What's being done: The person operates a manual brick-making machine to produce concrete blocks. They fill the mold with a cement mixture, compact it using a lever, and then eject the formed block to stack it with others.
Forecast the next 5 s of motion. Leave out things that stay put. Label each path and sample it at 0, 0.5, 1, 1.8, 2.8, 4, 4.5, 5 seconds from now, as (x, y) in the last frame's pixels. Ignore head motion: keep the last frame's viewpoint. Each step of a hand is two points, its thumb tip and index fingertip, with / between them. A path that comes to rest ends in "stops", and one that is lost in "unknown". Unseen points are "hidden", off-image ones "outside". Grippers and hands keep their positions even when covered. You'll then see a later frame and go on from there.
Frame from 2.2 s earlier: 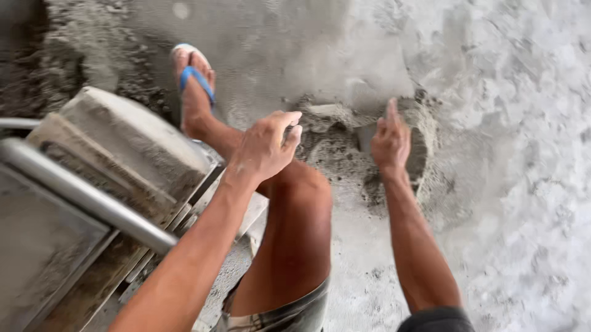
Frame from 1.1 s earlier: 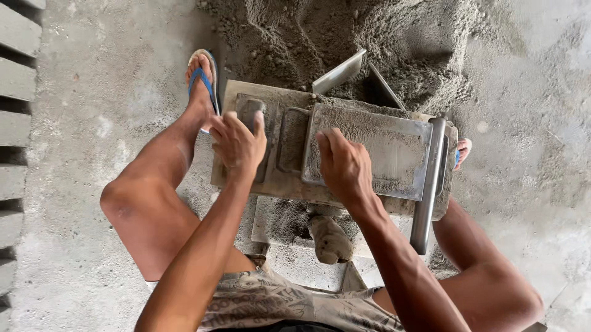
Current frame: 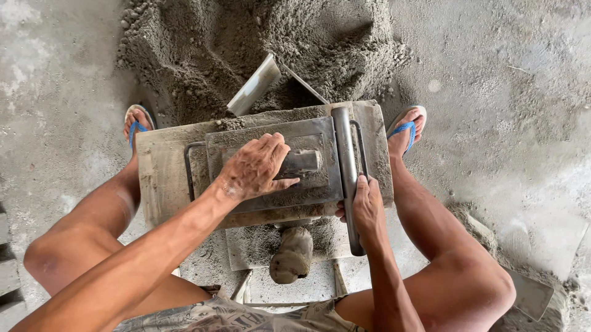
dark press lid with grip: (286, 166) (282, 164) (260, 175) (254, 177) (256, 167) (261, 167) (263, 163) (263, 163)
steel pipe: (348, 180) (351, 198) (294, 168) (274, 168) (285, 191) (284, 202) (354, 187) (372, 157)
left hand: (298, 189)/(282, 160) (302, 185)/(290, 146) (269, 200)/(249, 146) (249, 209)/(232, 154) (253, 206)/(236, 153) (252, 207)/(236, 156) (198, 144)/(186, 126) (186, 143)/(195, 152)
right hand: (366, 182)/(357, 184) (371, 197)/(376, 182) (277, 185)/(290, 171) (254, 184)/(266, 185) (261, 188)/(279, 209) (269, 185)/(271, 209) (348, 169)/(341, 192) (367, 159)/(382, 141)

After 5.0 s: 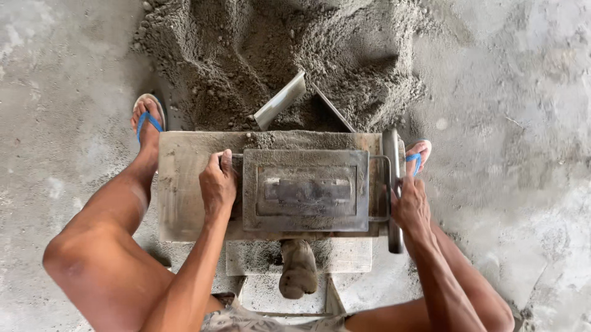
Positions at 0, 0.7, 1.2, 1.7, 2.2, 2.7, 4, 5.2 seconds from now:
metal brick mold with handles: (306, 190) (300, 244) (312, 296) (306, 275) (302, 258) stops
dark press lid with grip: (307, 191) (302, 256) (312, 305) (307, 309) (307, 309) (322, 311) outside hidden
left hand: (226, 157)/(230, 165) (279, 175)/(268, 186) (234, 270)/(240, 284) (241, 253)/(242, 267) (244, 255)/(239, 264) outside/(330, 311) outside unknown
right hand: (392, 193)/(407, 178) (372, 281)/(344, 273) (392, 261)/(369, 268) (377, 264)/(379, 261) (372, 263)/(367, 264) outside/(372, 322) (68, 220)/(91, 247) unknown

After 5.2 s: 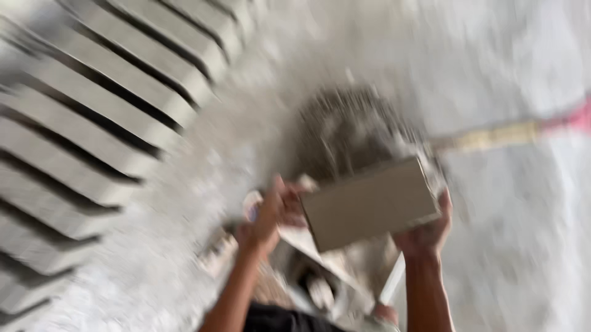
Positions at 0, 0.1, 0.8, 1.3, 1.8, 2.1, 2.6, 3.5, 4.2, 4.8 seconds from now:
fresh concrete block: (369, 205) (378, 206) (290, 111) (179, 92) (94, 46) (150, 93) (181, 89) (178, 78) (174, 76) (174, 76)
black base plate: hidden hidden hidden hidden hidden hidden hidden (179, 90) (169, 98) (176, 116)
left hand: (277, 185)/(307, 197) (286, 198)/(318, 211) (232, 124)/(260, 140) (73, 45)/(92, 49) outside (100, 55)/(111, 54) (155, 73)/(159, 71) (158, 70)/(163, 75) (143, 77)/(151, 77) (142, 66)/(158, 67)
right hand: (442, 191)/(417, 178) (436, 198)/(411, 173) (283, 55)/(283, 72) (149, 37)/(151, 53) outside (137, 63)/(147, 65) (174, 71)/(177, 74) (181, 67)/(180, 79) (177, 95)/(178, 95) (165, 109)/(189, 120)

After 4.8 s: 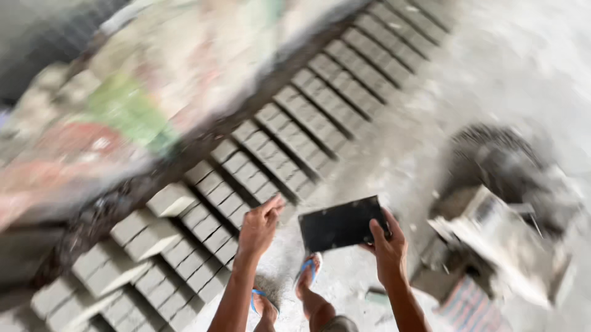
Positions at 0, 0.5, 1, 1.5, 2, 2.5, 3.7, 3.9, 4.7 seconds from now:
metal brick mold with handles: hidden (486, 279) (486, 279) (486, 279) (486, 279) (486, 279) (494, 289) (517, 282) (522, 257)
black base plate: (344, 224) (587, 307) outside outside (545, 249) (541, 255) stops
left hand: (275, 215)/(283, 201) (521, 262)/(514, 266) outside outside (537, 247)/(525, 233) (527, 252)/(514, 234) (481, 253)/(477, 259) (508, 244)/(500, 251) (532, 212)/(524, 208)
right hand: (375, 227)/(383, 214) outside outside outside (554, 267)/(552, 264) (557, 275)/(560, 272) (543, 309)/(536, 314) (575, 302)/(564, 299) (570, 237)/(565, 235)

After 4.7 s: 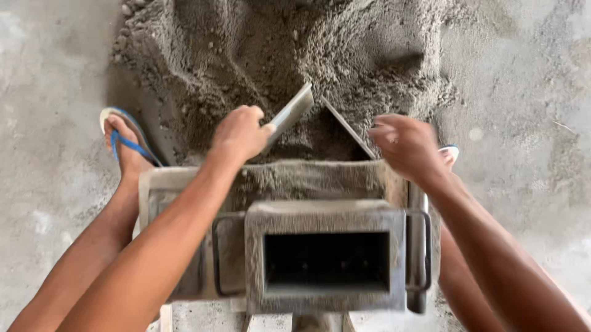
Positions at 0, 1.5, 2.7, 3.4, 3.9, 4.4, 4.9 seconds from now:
pale scraper plate: (288, 113) (267, 91) (311, 163) (244, 158) (238, 184) (277, 221) (346, 254)
gray scraper plate: (349, 127) (346, 92) (350, 240) (371, 183) (311, 197) (383, 250) outside
left hand: (271, 137)/(262, 128) (264, 111)/(268, 116) (294, 224)/(284, 212) (241, 213)/(237, 188) (246, 259)/(234, 230) (280, 305)/(265, 271) (312, 292)/(337, 268)
right hand: (379, 132)/(373, 126) (343, 104)/(338, 117) (395, 282)/(373, 275) (406, 186)/(401, 187) (350, 210)/(346, 209) (410, 316)/(397, 266) outside

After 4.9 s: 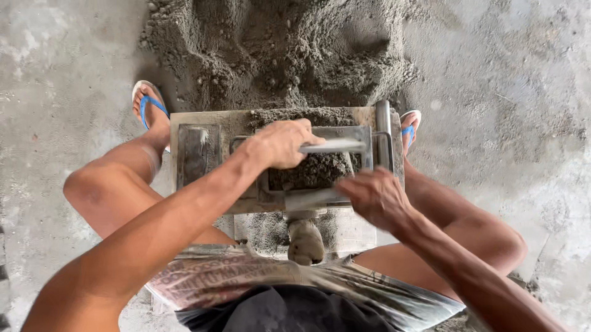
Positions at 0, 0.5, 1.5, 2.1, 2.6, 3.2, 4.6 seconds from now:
pale scraper plate: (328, 146) (284, 114) (217, 150) (304, 63) (292, 80) stops
gray scraper plate: (316, 198) (320, 153) (411, 131) (325, 58) (331, 77) stops
left hand: (304, 157)/(321, 149) (276, 165)/(270, 145) (213, 167)/(207, 162) (294, 81)/(292, 75) (230, 123)/(230, 135) (210, 136)/(215, 142) (114, 179)/(97, 145)
right hand: (356, 191)/(340, 191) (351, 158)/(326, 153) (415, 146)/(415, 153) (334, 81)/(337, 77) (398, 131)/(401, 128) (397, 136)/(397, 127) (258, 138)/(259, 121)

